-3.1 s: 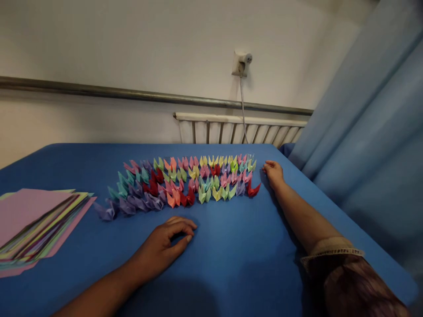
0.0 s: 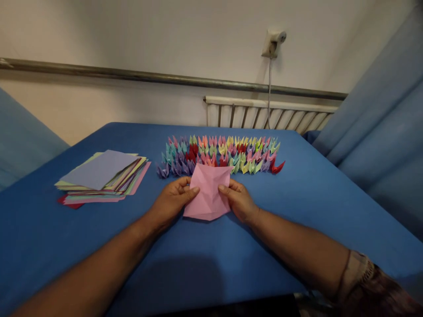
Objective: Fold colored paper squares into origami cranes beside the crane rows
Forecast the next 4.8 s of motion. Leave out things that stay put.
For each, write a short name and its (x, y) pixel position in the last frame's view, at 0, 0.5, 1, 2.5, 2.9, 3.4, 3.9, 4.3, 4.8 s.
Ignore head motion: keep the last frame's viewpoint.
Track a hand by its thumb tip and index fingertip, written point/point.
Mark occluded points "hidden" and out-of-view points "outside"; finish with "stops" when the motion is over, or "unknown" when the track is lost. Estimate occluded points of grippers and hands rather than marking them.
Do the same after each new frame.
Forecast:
pink paper square: (208, 192) (206, 186) (208, 186) (224, 206) (225, 206) (224, 202) (226, 194) stops
left hand: (202, 189)/(201, 185) (198, 183)/(195, 180) (195, 182)/(194, 184) (219, 241)/(229, 214) (218, 228)/(226, 219) (225, 229)/(230, 226) (213, 204)/(213, 203) (213, 203)/(202, 208) (228, 250)/(237, 214)
right hand: (220, 186)/(214, 183) (221, 182)/(220, 181) (223, 182)/(221, 181) (242, 203)/(238, 191) (241, 233)/(227, 206) (238, 229)/(225, 204) (240, 201)/(240, 204) (242, 204)/(250, 206) (242, 202)/(243, 199)

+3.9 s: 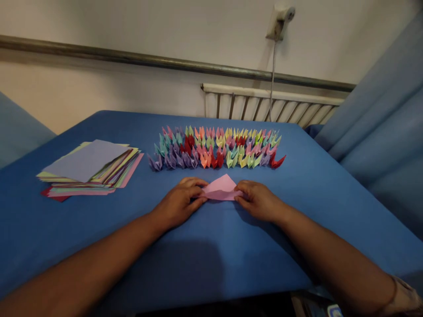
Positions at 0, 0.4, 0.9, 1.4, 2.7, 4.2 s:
pink paper square: (222, 189) (223, 192) (220, 192) (221, 194) (218, 201) (223, 194)
left hand: (208, 200)/(208, 199) (207, 198)/(197, 203) (223, 248)/(233, 211) (213, 227)/(220, 200) (208, 200)/(205, 206) (206, 195)/(205, 195)
right hand: (237, 197)/(236, 200) (239, 200)/(247, 203) (238, 198)/(240, 194) (232, 200)/(239, 192) (226, 199)/(231, 205) (233, 188)/(240, 200)

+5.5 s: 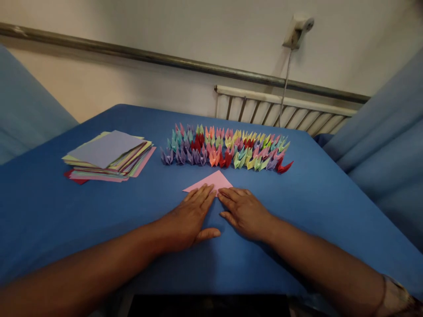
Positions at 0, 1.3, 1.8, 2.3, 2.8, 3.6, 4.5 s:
pink paper square: (215, 183) (222, 186) (219, 189) (221, 202) (229, 209) (221, 197) (216, 196)
left hand: (220, 235)/(217, 195) (215, 197)/(220, 185) (217, 204)/(232, 197) (217, 208)/(217, 208) (212, 222)/(219, 222) (209, 202)/(210, 191) (219, 194)/(217, 190)
right hand: (221, 214)/(217, 195) (234, 197)/(230, 186) (228, 219)/(212, 213) (229, 206)/(223, 197) (247, 210)/(237, 206) (238, 201)/(240, 195) (230, 200)/(238, 203)

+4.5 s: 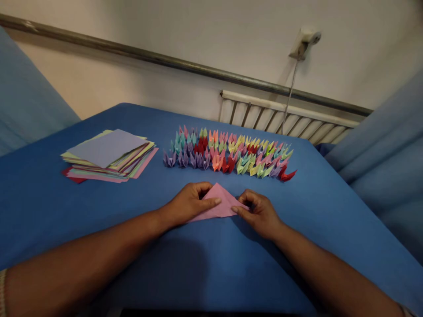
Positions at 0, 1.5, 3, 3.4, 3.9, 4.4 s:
pink paper square: (219, 203) (225, 194) (222, 189) (225, 194) (218, 191) (216, 192)
left hand: (223, 201)/(220, 196) (214, 196)/(215, 194) (229, 239)/(227, 195) (227, 239)/(227, 197) (224, 237)/(223, 193) (214, 207)/(206, 179)
right hand: (233, 207)/(241, 211) (238, 198)/(237, 189) (219, 235)/(220, 203) (242, 235)/(252, 206) (208, 207)/(217, 184) (218, 205)/(228, 182)

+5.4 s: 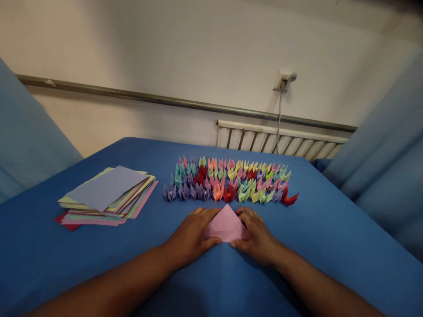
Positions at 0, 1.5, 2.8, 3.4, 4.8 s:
pink paper square: (226, 225) (240, 232) (233, 217) stops
left hand: (220, 240)/(222, 214) (229, 279)/(239, 232) (218, 223)/(214, 218) (239, 274)/(239, 225) (230, 273)/(231, 230)
right hand: (231, 244)/(234, 227) (249, 228)/(257, 245) (255, 224)/(260, 224) (225, 253)/(227, 219) (225, 247)/(233, 214)

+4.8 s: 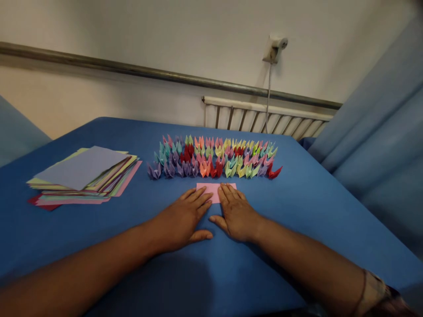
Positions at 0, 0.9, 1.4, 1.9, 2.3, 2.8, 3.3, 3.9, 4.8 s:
pink paper square: (215, 193) (217, 192) (220, 192) (218, 191) (213, 198) (215, 207) (213, 202) (216, 205) (217, 190)
left hand: (213, 238)/(215, 204) (221, 230)/(221, 194) (216, 228)/(213, 194) (211, 221)/(219, 200) (204, 207)/(214, 200) (199, 209)/(203, 213) (192, 204)/(205, 204) (201, 206)/(209, 200) (202, 201)/(198, 202)
right hand: (209, 218)/(218, 190) (208, 217)/(215, 191) (220, 205)/(237, 183) (228, 190)/(232, 186) (219, 217)/(218, 216) (228, 191)/(224, 186) (235, 210)/(217, 193) (232, 206)/(225, 203) (230, 193)/(236, 193)

